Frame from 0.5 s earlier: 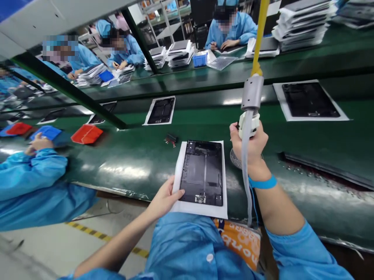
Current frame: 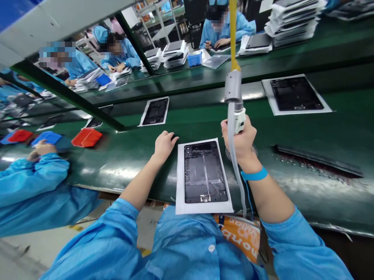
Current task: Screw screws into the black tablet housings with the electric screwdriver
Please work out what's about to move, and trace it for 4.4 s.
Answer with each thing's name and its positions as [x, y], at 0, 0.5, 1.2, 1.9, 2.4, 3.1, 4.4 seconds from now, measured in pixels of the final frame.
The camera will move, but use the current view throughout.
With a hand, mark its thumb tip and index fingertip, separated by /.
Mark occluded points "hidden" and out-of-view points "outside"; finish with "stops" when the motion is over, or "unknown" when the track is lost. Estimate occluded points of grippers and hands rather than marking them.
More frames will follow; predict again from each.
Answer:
white electric screwdriver: [238, 120] [234, 121] [247, 116] [257, 113] [250, 122] [238, 107] [270, 119]
small black part with wires: [174, 138] [166, 141] [212, 143] [215, 143] [217, 142] hidden hidden
left hand: [176, 138]/[175, 136] [166, 144]/[167, 145] [215, 140]/[213, 144] [217, 140]/[215, 144] [218, 140]/[216, 144] [219, 139]/[219, 141] [220, 138]/[220, 142]
right hand: [224, 124]/[227, 119] [222, 126]/[224, 118] [230, 119]/[237, 114] [233, 118]/[245, 109] [227, 124]/[241, 119] [218, 111]/[232, 104] [246, 117]/[267, 101]

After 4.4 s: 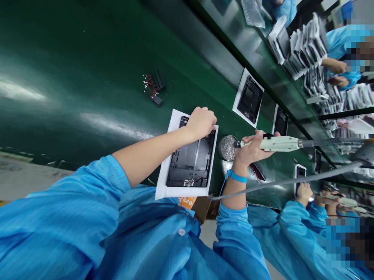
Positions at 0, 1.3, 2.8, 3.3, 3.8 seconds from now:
white electric screwdriver: [276, 144] [279, 128] [262, 141] [255, 134] [260, 136]
left hand: [214, 126]/[210, 129] [213, 126]/[211, 127] [210, 129]/[205, 128] [182, 135]/[179, 121] [175, 153]/[156, 152]
right hand: [263, 131]/[281, 128] [259, 117]/[278, 110] [250, 128]/[259, 130] [248, 126]/[247, 129] [256, 131]/[254, 129]

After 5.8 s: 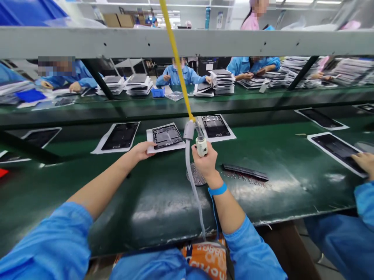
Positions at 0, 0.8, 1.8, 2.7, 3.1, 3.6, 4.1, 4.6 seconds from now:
white electric screwdriver: [201, 145] [205, 149] [203, 148] [203, 148] [207, 146] [206, 148] [205, 149] [188, 147]
black tablet housing on white sheet: [166, 136] [163, 202] stops
small black part with wires: hidden [133, 177] [127, 180] [178, 171] [180, 171] [181, 171] [183, 170] hidden
left hand: [158, 149]/[156, 145] [133, 180]/[136, 176] [132, 175]/[128, 176] [179, 169]/[179, 171] [180, 167]/[181, 170] [181, 168]/[182, 171] stops
right hand: [194, 148]/[195, 144] [191, 152]/[197, 149] [191, 152]/[198, 146] [191, 151]/[197, 148] [192, 150]/[201, 144] [191, 151]/[201, 147] [186, 150]/[199, 143] [174, 150]/[186, 142]

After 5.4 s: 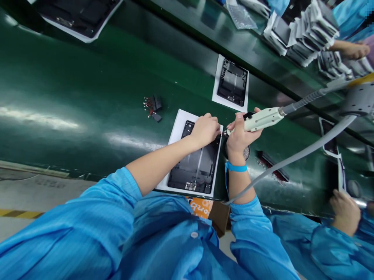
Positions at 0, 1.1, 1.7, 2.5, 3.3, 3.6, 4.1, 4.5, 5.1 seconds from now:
white electric screwdriver: [261, 121] [253, 119] [276, 127] [282, 130] [275, 120] [266, 118] [268, 119] [269, 118] [272, 118]
left hand: [219, 130]/[215, 132] [217, 130]/[216, 132] [218, 131]/[215, 132] [219, 130]/[216, 133] [218, 131]/[219, 132] [217, 130]/[220, 133] [217, 133]/[223, 135] [219, 136]/[220, 137] [219, 136]/[220, 136]
right hand: [240, 114]/[254, 111] [235, 113]/[250, 105] [254, 117]/[268, 114] [265, 122]/[279, 120] [257, 112]/[272, 107] [244, 114]/[258, 108] [248, 112]/[259, 101] [250, 112]/[267, 102] [248, 112]/[264, 103]

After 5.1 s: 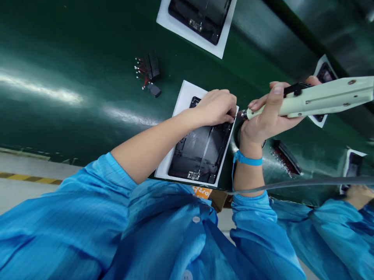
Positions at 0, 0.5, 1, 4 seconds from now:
white electric screwdriver: [318, 100] [314, 100] [304, 100] hidden
left hand: [231, 120]/[231, 119] [227, 121]/[235, 117] [222, 119]/[236, 115] [226, 113]/[226, 119]
right hand: [283, 88]/[312, 74] [282, 86]/[306, 78] [272, 89]/[294, 79] unknown

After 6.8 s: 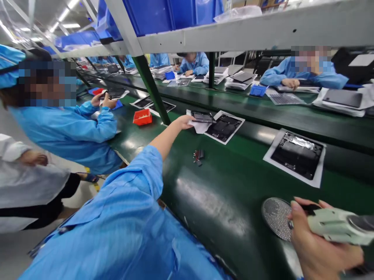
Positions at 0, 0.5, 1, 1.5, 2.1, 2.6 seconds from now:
white electric screwdriver: hidden [334, 225] [332, 222] [329, 220] [327, 220] [330, 216]
black tablet housing on white sheet: [202, 118] [214, 145] [227, 202] [224, 200] stops
small black part with wires: [199, 163] [199, 163] [199, 163] [200, 166] [200, 160] [250, 178]
left hand: [196, 120]/[197, 117] [194, 169]/[200, 158] [207, 221]/[213, 210] [198, 167]/[203, 168] [201, 165]/[201, 165] [253, 178]/[251, 181]

